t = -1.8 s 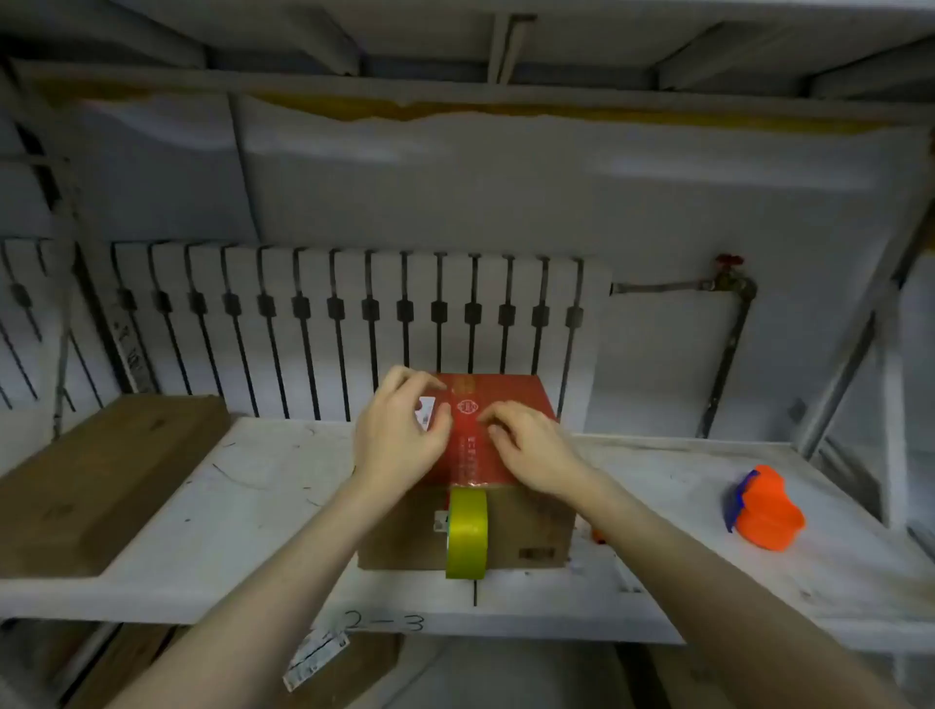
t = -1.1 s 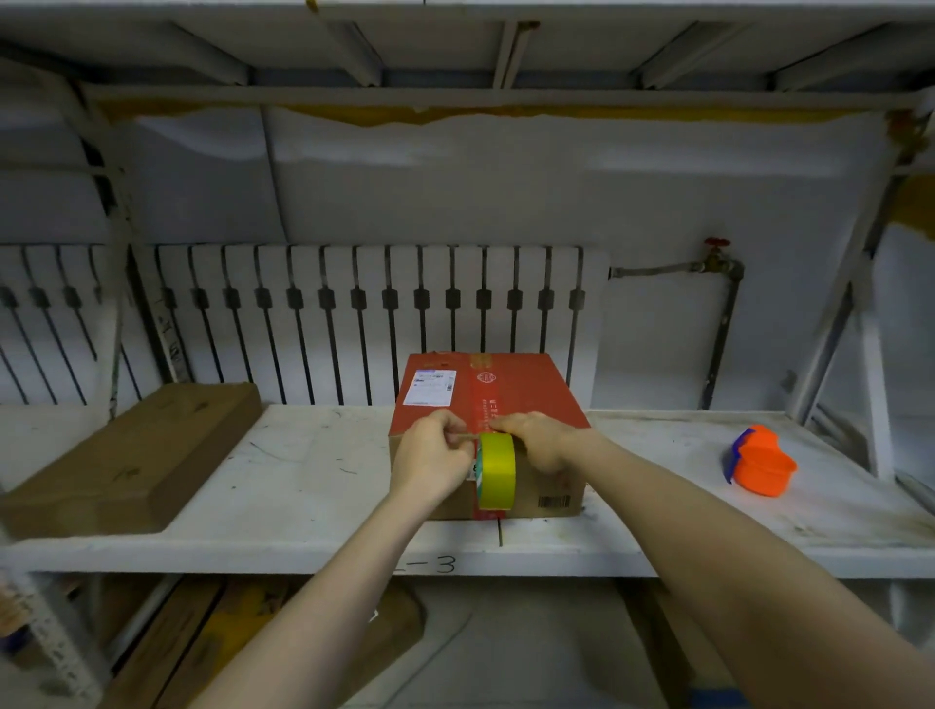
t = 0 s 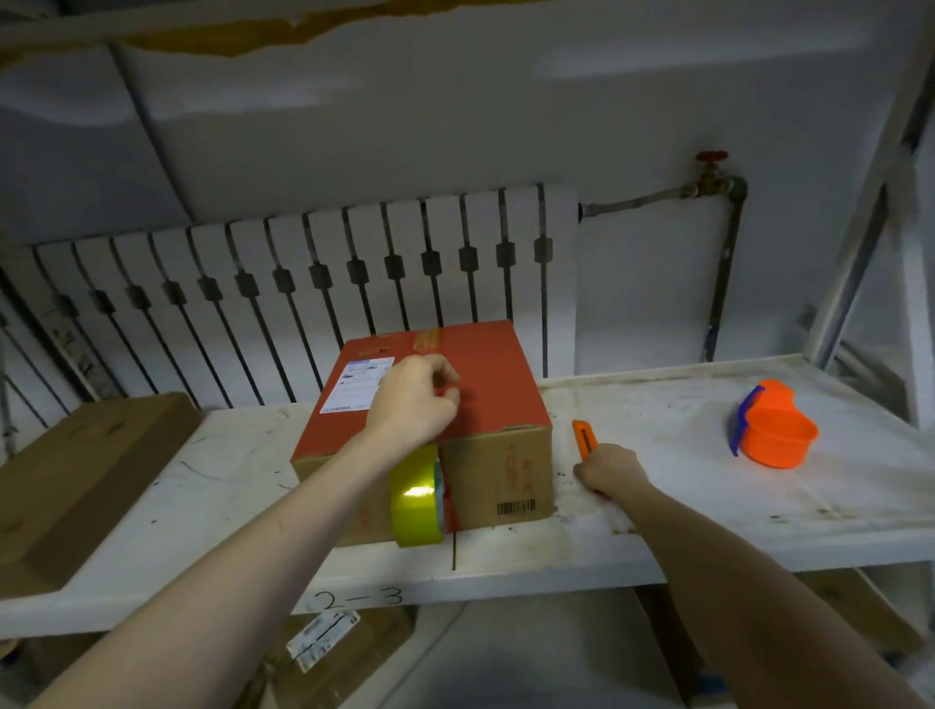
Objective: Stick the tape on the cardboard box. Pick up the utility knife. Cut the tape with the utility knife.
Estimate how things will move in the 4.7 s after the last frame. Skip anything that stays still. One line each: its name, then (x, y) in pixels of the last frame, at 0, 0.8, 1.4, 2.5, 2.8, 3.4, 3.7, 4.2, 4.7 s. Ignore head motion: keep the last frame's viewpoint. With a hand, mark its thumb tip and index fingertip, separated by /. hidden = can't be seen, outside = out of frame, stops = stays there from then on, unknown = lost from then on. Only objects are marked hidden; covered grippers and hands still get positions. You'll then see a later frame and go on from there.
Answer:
yellow tape roll: (418, 497) (418, 497) (418, 497) (417, 501) (418, 503) (425, 554) (412, 550) stops
orange utility knife: (586, 441) (529, 386) (474, 410) (399, 425) (398, 429) (401, 424) (399, 425) (405, 425) (431, 476)
left hand: (453, 388)/(458, 385) (494, 332)/(543, 343) (471, 357)/(501, 355) (411, 456)/(412, 475) (412, 462)/(412, 491) (428, 489)/(406, 505) (420, 497)/(383, 484) (416, 487)/(412, 488) (415, 483)/(411, 491)
right hand: (584, 470)/(598, 476) (534, 389)/(513, 406) (504, 378)/(490, 434) (442, 426)/(431, 398) (445, 426)/(429, 404) (445, 419)/(431, 399) (441, 422)/(433, 398) (450, 418)/(437, 395) (472, 454)/(492, 441)

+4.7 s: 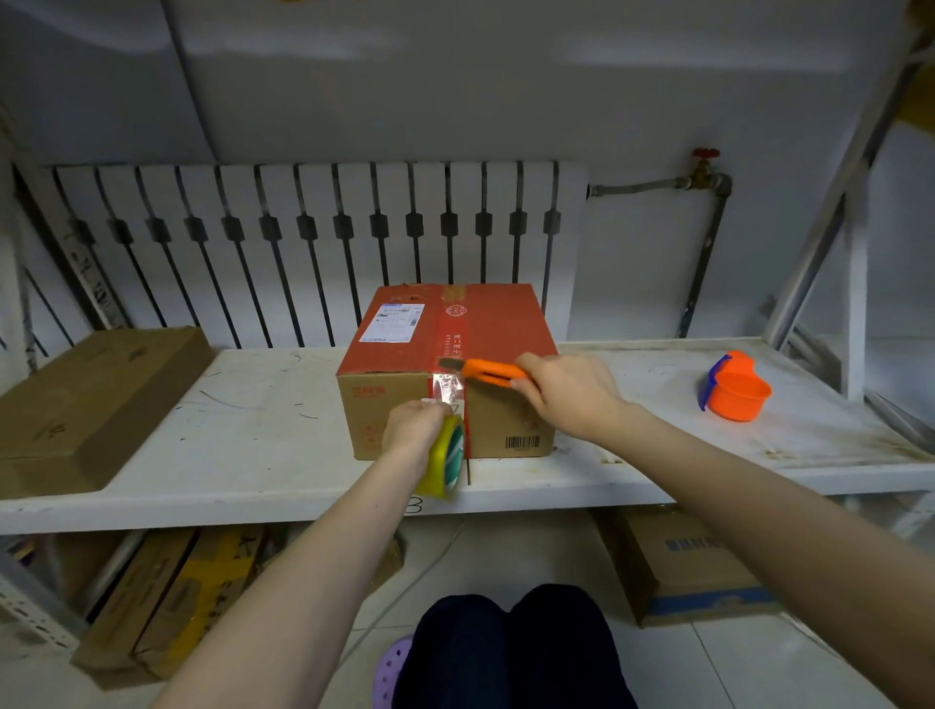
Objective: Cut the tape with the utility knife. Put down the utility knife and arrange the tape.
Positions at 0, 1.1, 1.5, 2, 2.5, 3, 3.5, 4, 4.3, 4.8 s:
yellow tape roll: (443, 456) (424, 457) (412, 456) (410, 321) (422, 338) (424, 333) (394, 332) stops
orange utility knife: (494, 371) (520, 334) (513, 329) (543, 326) stops
red-topped cardboard box: (447, 370) (447, 370) (447, 370) (447, 370) (473, 368) stops
left hand: (451, 401)/(445, 408) (449, 404)/(439, 414) (444, 404)/(425, 408) (448, 296)/(427, 283) (426, 352)/(438, 321) (436, 339)/(436, 297) (454, 391)/(462, 353) (436, 386)/(451, 356) (467, 373)/(457, 358) (472, 369)/(458, 356)
right hand: (507, 374)/(520, 368) (541, 349)/(534, 318) (529, 346)/(531, 332) (486, 388)/(476, 356) (531, 364)/(510, 350) (513, 392)/(506, 388) (487, 391)/(494, 386) (484, 380)/(480, 392) (481, 380)/(481, 391) (488, 390)/(487, 391)

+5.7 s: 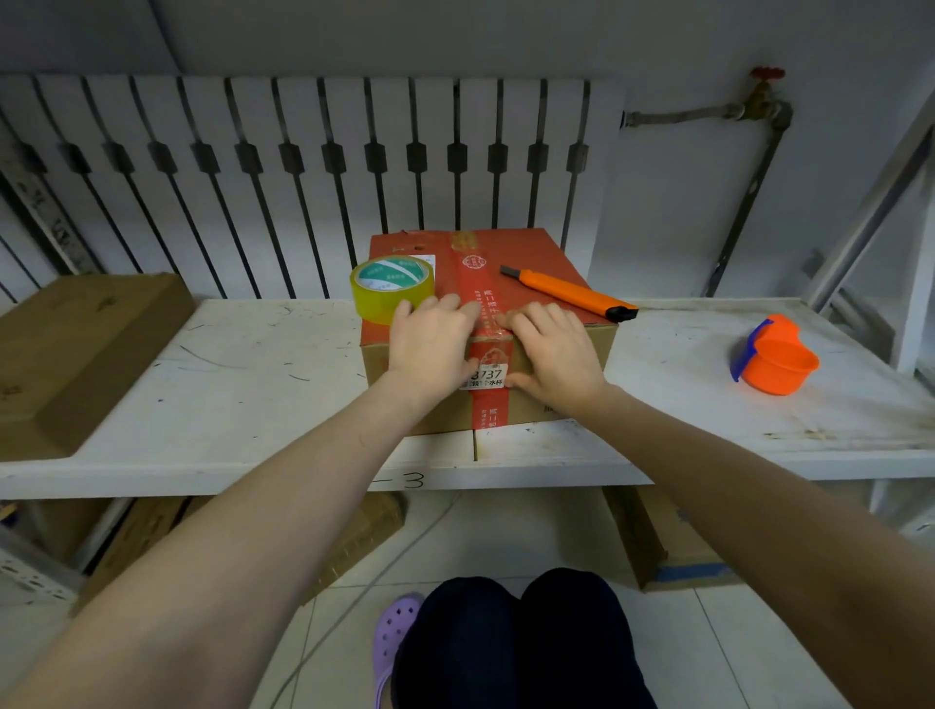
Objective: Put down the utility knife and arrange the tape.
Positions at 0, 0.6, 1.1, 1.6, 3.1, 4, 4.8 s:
yellow tape roll: (393, 287) (393, 287) (393, 287) (393, 287) (393, 287) (393, 287) (431, 272)
left hand: (479, 354)/(469, 316) (478, 332)/(467, 323) (467, 337)/(465, 320) (464, 337)/(468, 308) (486, 335)/(471, 316) (471, 339)/(473, 300) (436, 283)/(428, 265)
right hand: (506, 391)/(509, 329) (500, 335)/(495, 318) (494, 333)/(491, 312) (495, 343)/(498, 303) (494, 349)/(494, 318) (494, 349)/(482, 315) (509, 298)/(506, 266)

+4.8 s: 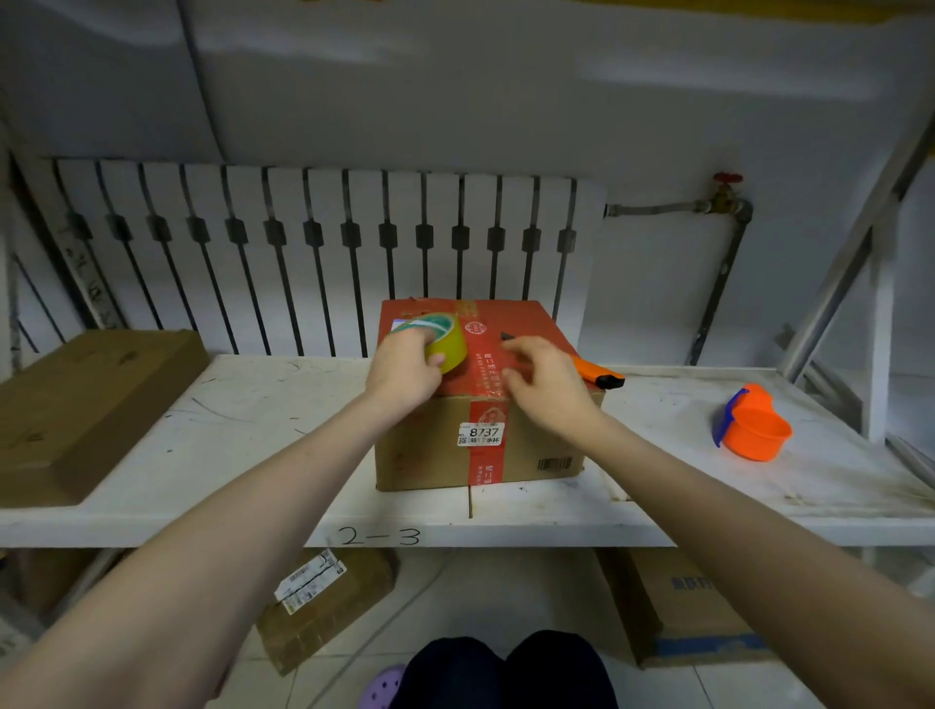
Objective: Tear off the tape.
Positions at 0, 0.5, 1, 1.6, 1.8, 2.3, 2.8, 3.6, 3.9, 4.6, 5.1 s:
yellow tape roll: (435, 341) (494, 341) (508, 344) (499, 369) (501, 369) (479, 346) (447, 351) (443, 341) (443, 341) (464, 355) (459, 344)
left hand: (440, 350)/(433, 334) (492, 348)/(491, 331) (507, 352)/(511, 335) (527, 379)/(515, 334) (518, 386)/(510, 326) (498, 363)/(495, 344) (464, 359)/(489, 277) (441, 293)/(443, 292) (440, 294)/(443, 296) (461, 285)/(464, 283) (456, 289)/(461, 278)
right hand: (505, 366)/(502, 338) (527, 309)/(518, 284) (524, 340)/(520, 326) (524, 341)/(522, 349) (519, 344)/(519, 352) (482, 314)/(479, 321) (470, 285)/(471, 287) (468, 278)/(454, 278) (474, 286)/(465, 283) (488, 292)/(497, 270) (476, 286)/(481, 280)

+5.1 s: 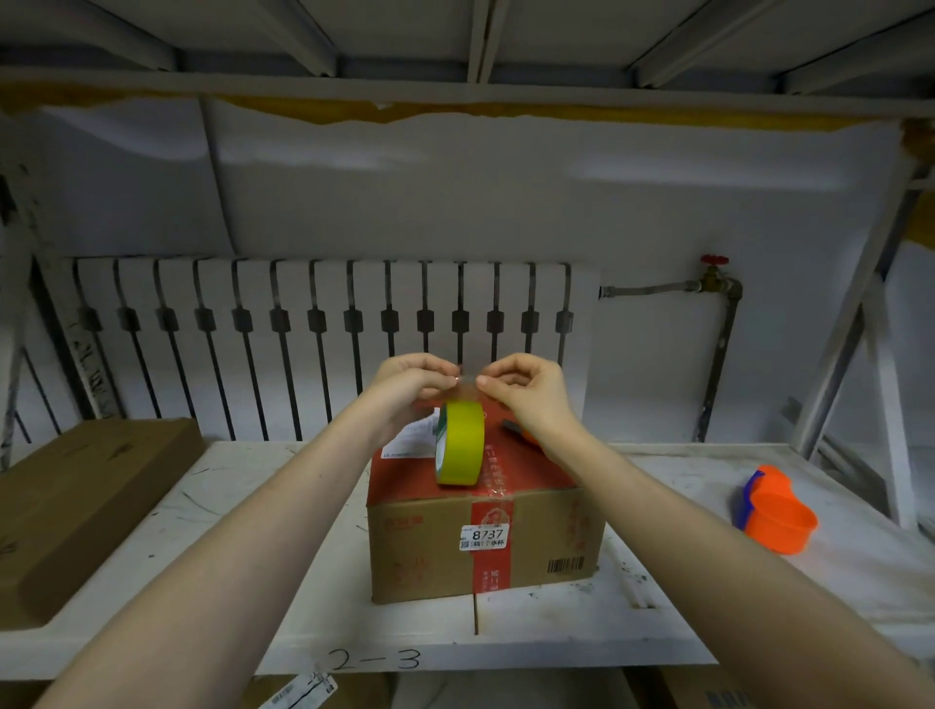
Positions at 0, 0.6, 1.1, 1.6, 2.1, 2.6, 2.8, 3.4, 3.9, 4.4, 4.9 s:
yellow tape roll: (460, 443) (455, 440) (464, 441) (461, 443) (455, 441) (457, 445) (461, 438) (455, 443) (456, 440) (477, 444) (536, 448)
left hand: (457, 385)/(462, 375) (455, 384)/(457, 375) (462, 386)/(467, 378) (457, 385)/(462, 376) (454, 385)/(458, 377) (444, 394)/(459, 370) (455, 383)/(462, 366) (449, 381)/(451, 380) (483, 416)/(444, 417) (500, 432)/(498, 422) (548, 410)/(526, 411)
right hand: (476, 382)/(481, 376) (473, 387)/(471, 379) (503, 400)/(482, 369) (469, 358)/(476, 388) (464, 376)/(467, 390) (464, 380)/(469, 392) (468, 376)/(472, 390) (462, 385)/(465, 390) (464, 388)/(460, 390) (497, 426)/(497, 420) (595, 436)/(576, 410)

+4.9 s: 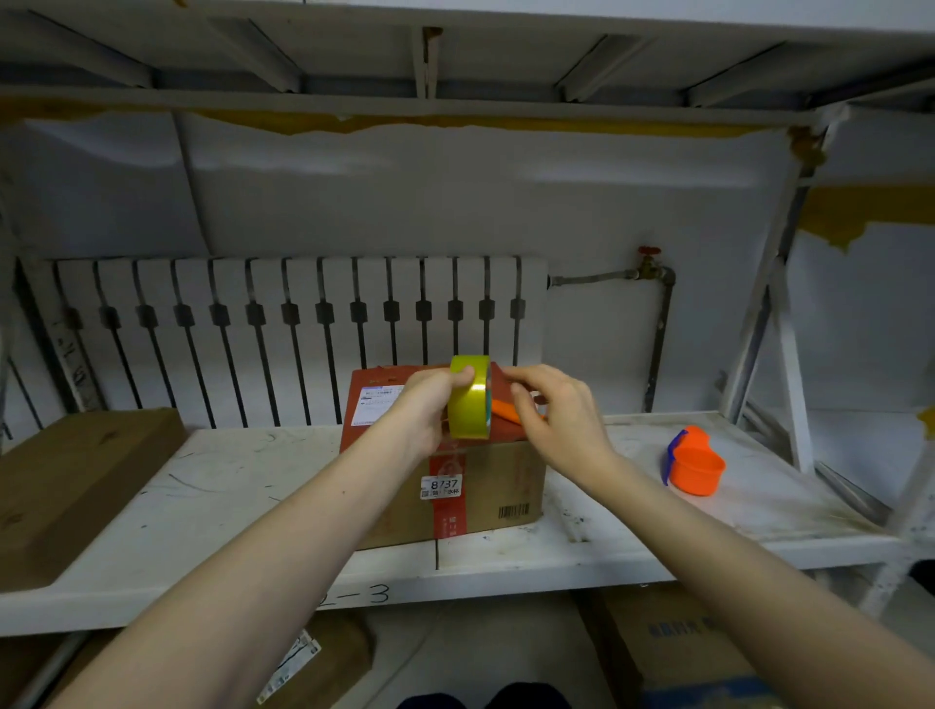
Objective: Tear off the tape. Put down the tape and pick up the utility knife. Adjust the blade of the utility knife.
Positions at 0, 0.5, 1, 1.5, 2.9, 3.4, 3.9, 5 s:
yellow tape roll: (469, 396) (520, 393) (604, 384) (604, 472) (593, 470) stops
orange utility knife: (505, 411) (505, 411) (505, 411) (542, 417) (473, 389) (461, 399) (459, 409) (461, 407)
left hand: (480, 368)/(467, 374) (515, 381)/(517, 376) (552, 370)/(554, 381) (521, 400)/(532, 400) (450, 352)/(478, 369) (441, 358)/(469, 371) (436, 367)/(466, 383) (437, 363)/(464, 377)
right hand: (514, 384)/(501, 366) (513, 412)/(514, 405) (602, 404)/(599, 395) (607, 485)/(599, 466) (477, 374)/(460, 400) (463, 379)/(446, 414) (453, 405)/(439, 424) (461, 415)/(450, 436)

